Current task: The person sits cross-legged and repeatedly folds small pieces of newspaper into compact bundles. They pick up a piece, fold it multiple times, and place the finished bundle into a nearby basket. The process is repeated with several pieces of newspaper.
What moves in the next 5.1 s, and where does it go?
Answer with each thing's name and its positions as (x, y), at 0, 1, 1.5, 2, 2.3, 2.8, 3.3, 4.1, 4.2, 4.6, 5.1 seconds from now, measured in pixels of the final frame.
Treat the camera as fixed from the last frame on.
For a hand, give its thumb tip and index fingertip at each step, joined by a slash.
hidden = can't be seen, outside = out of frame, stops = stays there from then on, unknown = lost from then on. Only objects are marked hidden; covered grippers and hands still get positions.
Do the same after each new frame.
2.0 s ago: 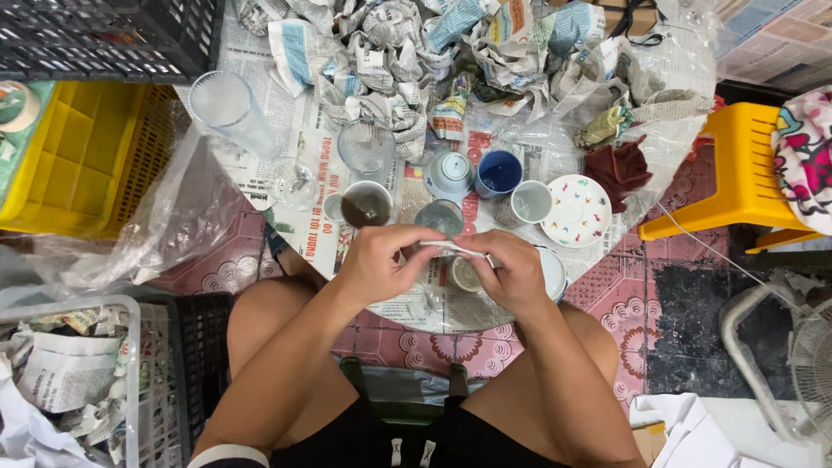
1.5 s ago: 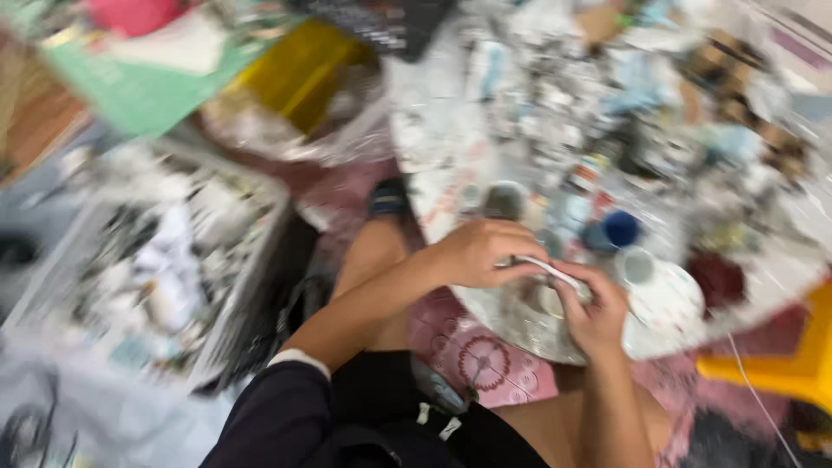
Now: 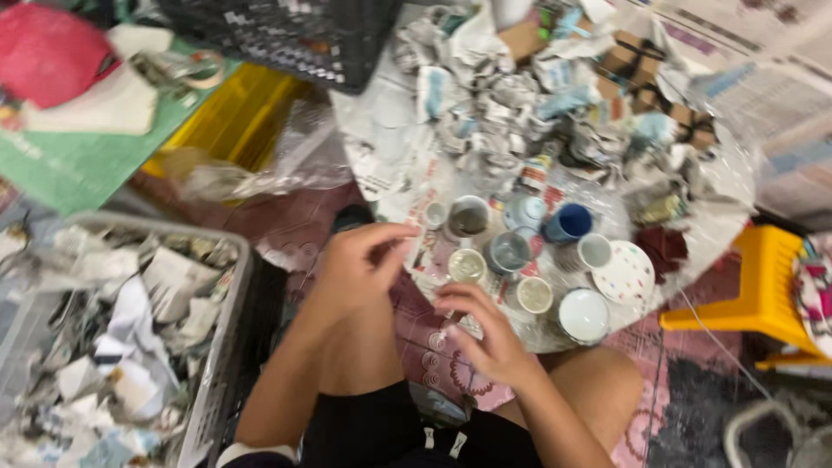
newspaper piece with blue headline: hidden (521, 135) (547, 126) (514, 248) (515, 260) (520, 260) (513, 265) (540, 278) (534, 266) (505, 254) (498, 255)
small dark blue item with white label: hidden hidden hidden hidden hidden hidden hidden (550, 281) (550, 283) (547, 250) hidden
left hand: (407, 244)/(415, 227) (531, 254)/(550, 234) (523, 236)/(533, 223) (505, 220)/(522, 215) (513, 244)/(525, 211) (522, 233)/(528, 226) (501, 233)/(509, 238) (548, 250)/(557, 244) (529, 235)/(536, 231) (483, 219)/(493, 217) (484, 215)/(494, 217)
right hand: (450, 328)/(439, 305) (501, 173)/(506, 160) (556, 146)/(560, 146) (550, 260)/(543, 248) (557, 289)/(562, 275) (531, 269)/(551, 249) (578, 275)/(582, 266) (548, 289)/(549, 271) (569, 278)/(568, 262) (557, 261)/(558, 242) (530, 262)/(536, 244)

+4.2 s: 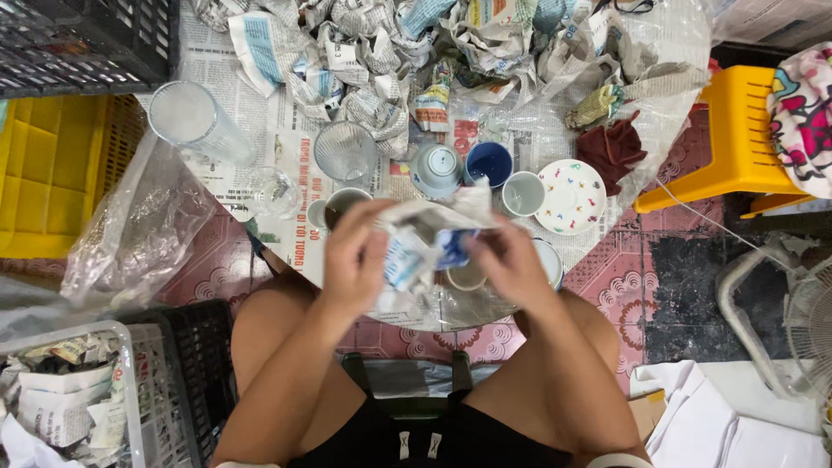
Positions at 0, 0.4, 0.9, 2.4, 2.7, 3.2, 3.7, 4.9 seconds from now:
newspaper piece with blue headline: (419, 247) (387, 238) (380, 241) (409, 304) (408, 323) (467, 249) (416, 260) (442, 238)
small dark blue item with white label: (454, 247) (445, 201) hidden (418, 223) (418, 223) hidden hidden hidden
left hand: (384, 229)/(400, 212) (325, 226)/(347, 208) (326, 219)/(350, 208) (410, 234)/(429, 225) (402, 225)/(441, 225) (387, 237)/(430, 210) (382, 215)/(387, 205) (430, 259)/(420, 221)
right hand: (467, 240)/(462, 221) (456, 216)/(450, 192) (425, 229)/(424, 206) (455, 268)/(439, 225) (426, 328)/(414, 275) (506, 226)/(503, 218) (467, 240)/(465, 227) (472, 210)/(464, 191)

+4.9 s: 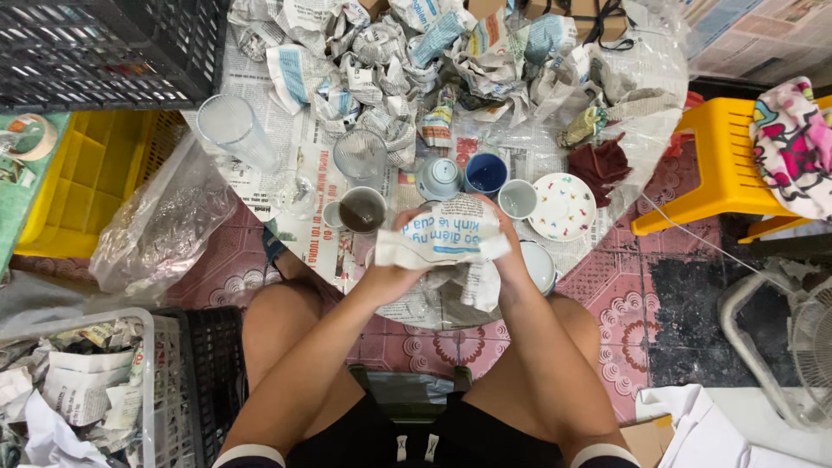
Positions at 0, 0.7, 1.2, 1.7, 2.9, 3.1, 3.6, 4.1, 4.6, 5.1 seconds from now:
newspaper piece with blue headline: (445, 242) (446, 243) (443, 254) (439, 226) (419, 206) (426, 208) (436, 229) (428, 233) (435, 219) (426, 286)
left hand: (433, 260)/(425, 224) (420, 250)/(422, 237) (405, 251)/(405, 236) (388, 243)/(389, 192) (395, 227)/(394, 214) (402, 233)/(398, 212) (394, 241)/(396, 216) (391, 235)/(395, 221) (398, 246)/(390, 202) (397, 280)/(408, 273)
right hand: (473, 215)/(465, 199) (474, 224)/(467, 207) (491, 214)/(475, 200) (469, 228)/(490, 200) (469, 223)/(478, 197) (469, 217)/(470, 209) (483, 229)/(479, 219) (459, 242)/(450, 229) (484, 235)/(482, 203) (469, 305)/(460, 295)

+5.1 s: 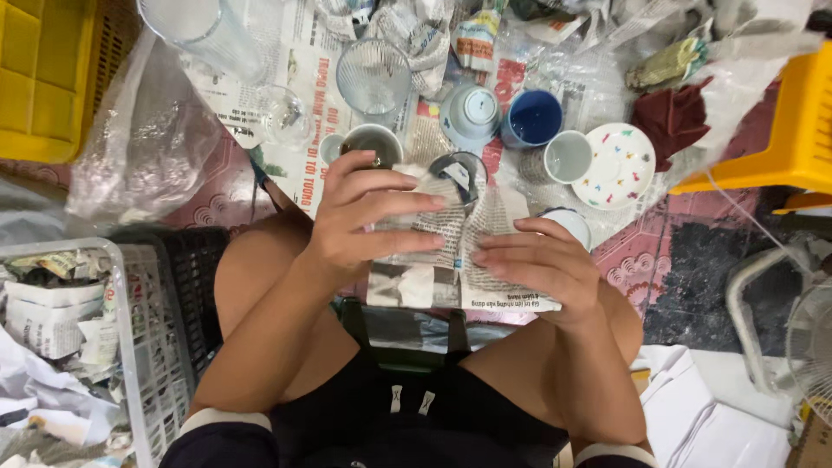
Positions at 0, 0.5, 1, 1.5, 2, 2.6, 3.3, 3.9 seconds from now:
newspaper piece with blue headline: (455, 254) (476, 221) (472, 230) (489, 191) (511, 210) (478, 200) (478, 206) (477, 195)
left hand: (422, 244)/(436, 238) (448, 190)/(453, 172) (458, 202)/(438, 135) (468, 218)/(461, 191) (484, 237)/(479, 212) (461, 201)/(462, 191) (432, 205)/(463, 197) (457, 198)/(462, 175)
right hand: (503, 281)/(494, 268) (521, 191)/(512, 178) (483, 209)/(482, 164) (502, 181)/(606, 126) (555, 177)/(677, 139) (479, 209)/(501, 158) (515, 195)/(493, 197) (541, 196)/(534, 186)

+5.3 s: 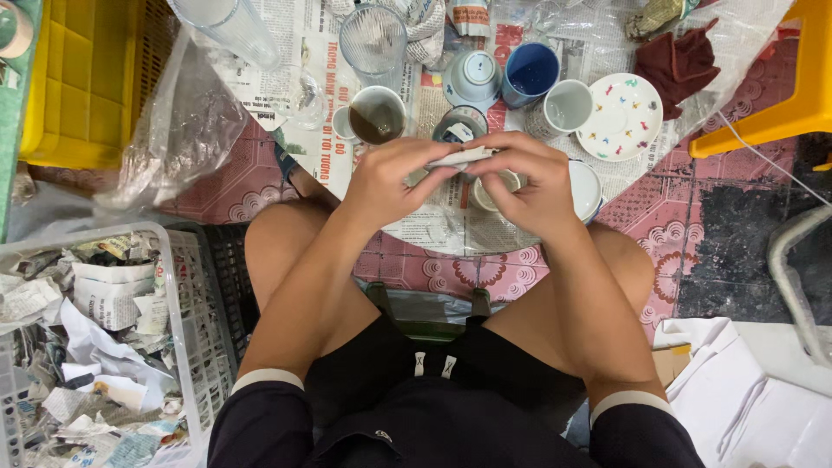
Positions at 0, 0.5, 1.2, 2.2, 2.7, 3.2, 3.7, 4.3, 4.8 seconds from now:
newspaper piece with blue headline: (460, 159) (469, 152) (381, 212) (162, 324) hidden hidden hidden hidden hidden
newspaper piece with colorful pictures: (469, 16) (469, 16) (469, 16) (469, 16) (469, 16) (469, 16) (469, 16) outside (467, 15)
left hand: (453, 169)/(455, 146) (451, 178)/(451, 159) (361, 250)/(363, 235) (169, 333)/(145, 328) (190, 302)/(193, 305) (191, 268)/(188, 254) (454, 174)/(467, 154) (414, 165)/(423, 151) (418, 161)/(426, 147)
right hand: (486, 172)/(476, 167) (475, 159)/(497, 126) (402, 214)/(387, 163) (243, 358)/(208, 339) (257, 363)/(219, 341) (320, 320)/(296, 304) (435, 230)/(433, 205) (435, 25)/outside (448, 33)/(460, 0)

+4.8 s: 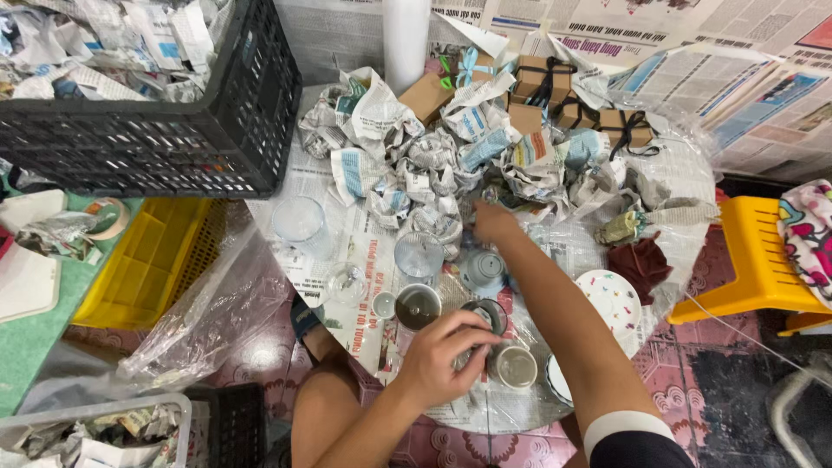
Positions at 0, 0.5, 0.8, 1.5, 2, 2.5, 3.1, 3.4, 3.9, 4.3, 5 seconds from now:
newspaper piece with colorful pictures: (478, 214) (498, 245) (492, 317) (518, 342) (520, 346) (520, 348) (537, 366) (532, 355) (523, 356) (533, 361) (606, 349)
left hand: (484, 349)/(492, 339) (473, 324)/(476, 303) (481, 321)/(487, 300) (491, 343)/(501, 316) (492, 345)/(503, 319) (490, 343)/(513, 348) (501, 339)/(503, 327) (516, 357)/(504, 324) (507, 348)/(495, 310) (502, 336)/(507, 330) (522, 338)/(521, 315)
right hand: (469, 229)/(475, 208) (513, 262)/(511, 241) (517, 386)/(509, 354) (521, 394)/(545, 340) (520, 368)/(542, 343) (573, 333)/(592, 311) (649, 360)/(629, 346) (541, 358)/(549, 330) (543, 339)/(543, 338) (565, 332)/(558, 329) (680, 333)/(662, 325)

